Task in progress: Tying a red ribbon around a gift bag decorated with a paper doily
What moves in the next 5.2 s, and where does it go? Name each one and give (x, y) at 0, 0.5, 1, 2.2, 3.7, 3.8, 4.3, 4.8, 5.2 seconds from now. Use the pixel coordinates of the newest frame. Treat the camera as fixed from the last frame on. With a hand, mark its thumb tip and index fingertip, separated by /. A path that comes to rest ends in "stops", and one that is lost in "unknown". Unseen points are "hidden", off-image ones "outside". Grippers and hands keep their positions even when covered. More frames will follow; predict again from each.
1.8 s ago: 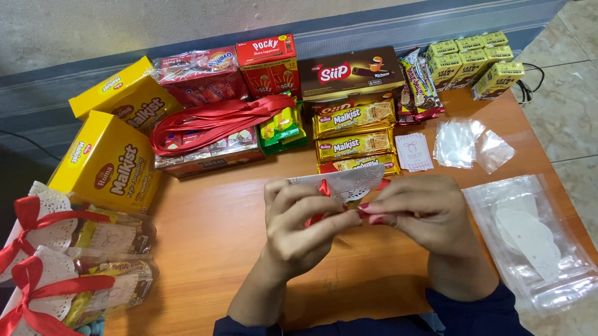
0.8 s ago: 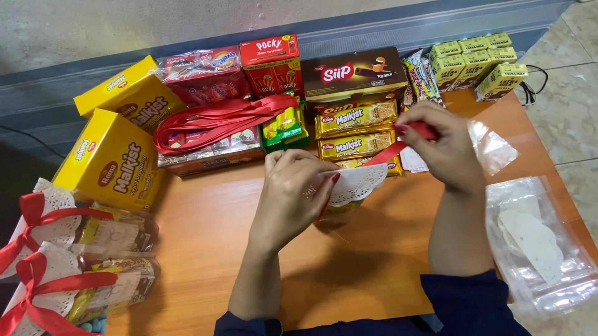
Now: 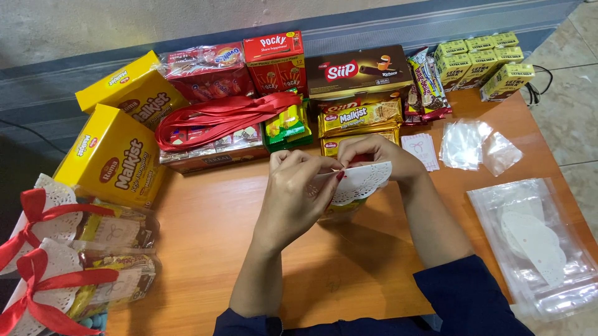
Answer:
snack gift bag with paper doily: (343, 192) (343, 193) (345, 193) (349, 197) (334, 203) stops
red satin ribbon: (359, 160) (359, 161) (362, 163) (351, 167) (331, 189) stops
left hand: (334, 175)/(340, 169) (333, 176)/(339, 169) (335, 177)/(341, 171) (341, 185)/(338, 187) (320, 229)/(319, 227) (320, 229)/(319, 226) (319, 235)/(318, 232) (323, 241)/(321, 243) (324, 246)/(322, 244)
right hand: (344, 170)/(342, 175) (346, 176)/(343, 179) (347, 178)/(347, 181) (383, 136)/(355, 143) (357, 181)/(348, 173) stops

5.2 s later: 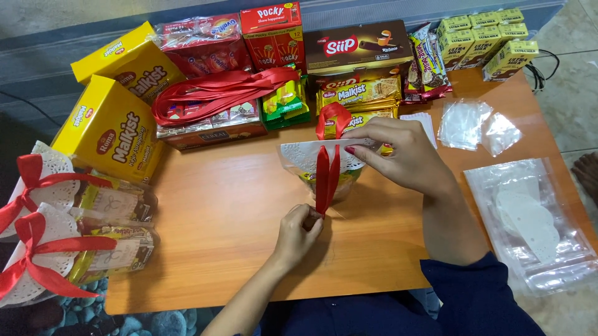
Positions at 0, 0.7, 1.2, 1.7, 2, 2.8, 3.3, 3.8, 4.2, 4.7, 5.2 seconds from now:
snack gift bag with paper doily: (328, 170) (329, 171) (327, 177) (329, 181) (331, 178) (338, 159) (343, 167) stops
red satin ribbon: (328, 166) (332, 178) (332, 197) (338, 190) (338, 190) (338, 190) (338, 190) (344, 180) stops
left hand: (319, 220)/(317, 218) (335, 245)/(336, 237) (338, 273)/(337, 272) (337, 279)/(328, 264) (298, 165)/(287, 137) (314, 145)/(317, 141) (314, 150)/(310, 149) (330, 156)/(327, 154) (323, 163)/(331, 152) (331, 172)/(338, 162) (341, 173)/(341, 166)
right hand: (351, 147)/(342, 139) (349, 148)/(343, 138) (349, 151)/(344, 139) (351, 154)/(343, 144) (351, 156)/(342, 142) (368, 148)/(356, 128) (367, 152)/(373, 145) (355, 159)/(356, 157) (358, 160)/(356, 157) (354, 159)/(351, 159) (350, 177)/(342, 158)

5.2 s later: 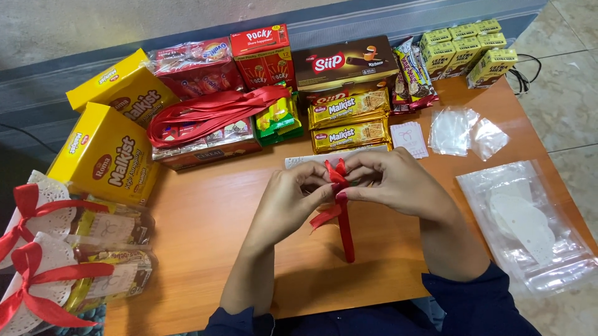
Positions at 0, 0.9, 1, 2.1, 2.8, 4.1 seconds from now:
red satin ribbon: (338, 194) (337, 184) (336, 180) (337, 185) (338, 176) (336, 176)
left hand: (335, 189)/(335, 181) (319, 187)/(318, 170) (316, 186)/(320, 162) (334, 200)/(341, 185) (329, 185)/(336, 180) (319, 179)/(328, 171)
right hand: (344, 193)/(335, 174) (352, 187)/(340, 180) (353, 189)/(343, 183) (344, 184)/(346, 178) (342, 177)/(344, 156) (347, 178)/(339, 162)

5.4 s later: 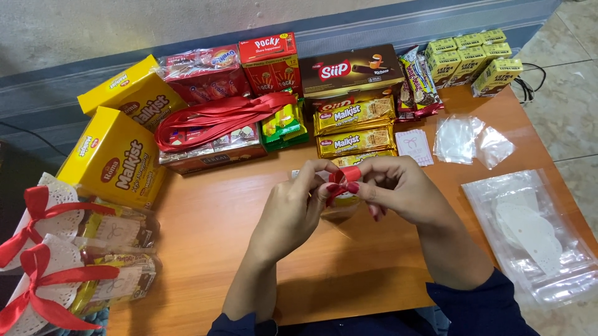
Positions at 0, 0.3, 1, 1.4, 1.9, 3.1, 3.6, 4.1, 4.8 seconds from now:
red satin ribbon: (342, 182) (346, 176) (340, 194) (345, 192) (343, 184) (341, 170) stops
left hand: (329, 182)/(334, 171) (340, 195)/(337, 179) (331, 185)/(343, 168) (334, 184)/(347, 176) (328, 191)/(327, 173) (304, 174)/(303, 173) (306, 179)/(302, 175) (327, 186)/(321, 182) (310, 176)/(313, 173)
right hand: (350, 190)/(345, 189) (363, 193)/(342, 171) (393, 228)/(360, 238) (353, 191)/(363, 175) (350, 189)/(352, 179) (388, 169)/(383, 167) (384, 181)/(381, 167) (358, 179)/(353, 164) (374, 179)/(363, 174)

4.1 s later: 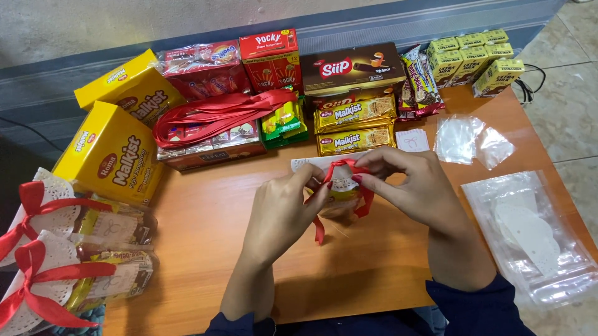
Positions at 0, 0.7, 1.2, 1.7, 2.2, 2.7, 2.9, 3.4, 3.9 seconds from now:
left hand: (328, 185)/(322, 181) (311, 175)/(314, 172) (324, 202)/(314, 183) (308, 190)/(309, 183) (308, 190)/(311, 185) (321, 191)/(319, 180) (315, 184)/(317, 180) (310, 178)/(310, 179) (314, 201)/(314, 201)
right hand: (359, 179)/(355, 163) (375, 179)/(365, 174) (370, 188)/(358, 169) (375, 184)/(367, 177) (372, 188)/(364, 179) (369, 188)/(363, 179) (374, 182)/(368, 177) (381, 180)/(372, 178) (375, 194)/(366, 192)

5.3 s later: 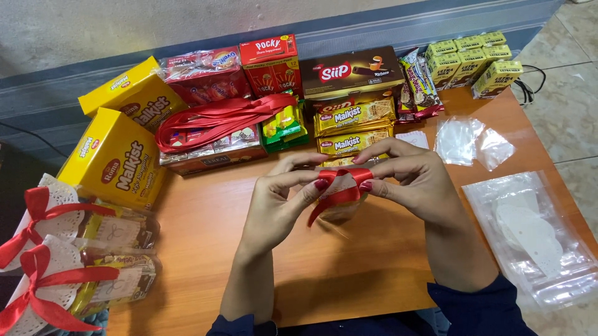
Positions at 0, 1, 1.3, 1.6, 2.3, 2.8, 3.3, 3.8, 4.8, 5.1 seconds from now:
left hand: (324, 182)/(331, 175) (334, 174)/(337, 169) (334, 175)/(336, 170) (337, 175)/(339, 170) (328, 175)/(330, 171) (335, 178)/(340, 174) (335, 179)/(320, 154) (337, 183)/(329, 153) (336, 183)/(333, 164) (335, 182)/(332, 165)
right hand: (363, 184)/(357, 177) (354, 170)/(350, 166) (352, 170)/(348, 164) (351, 170)/(348, 163) (350, 170)/(344, 161) (353, 170)/(339, 161) (348, 172)/(334, 170) (344, 172)/(335, 171) (348, 173)/(341, 174) (359, 179)/(340, 180)

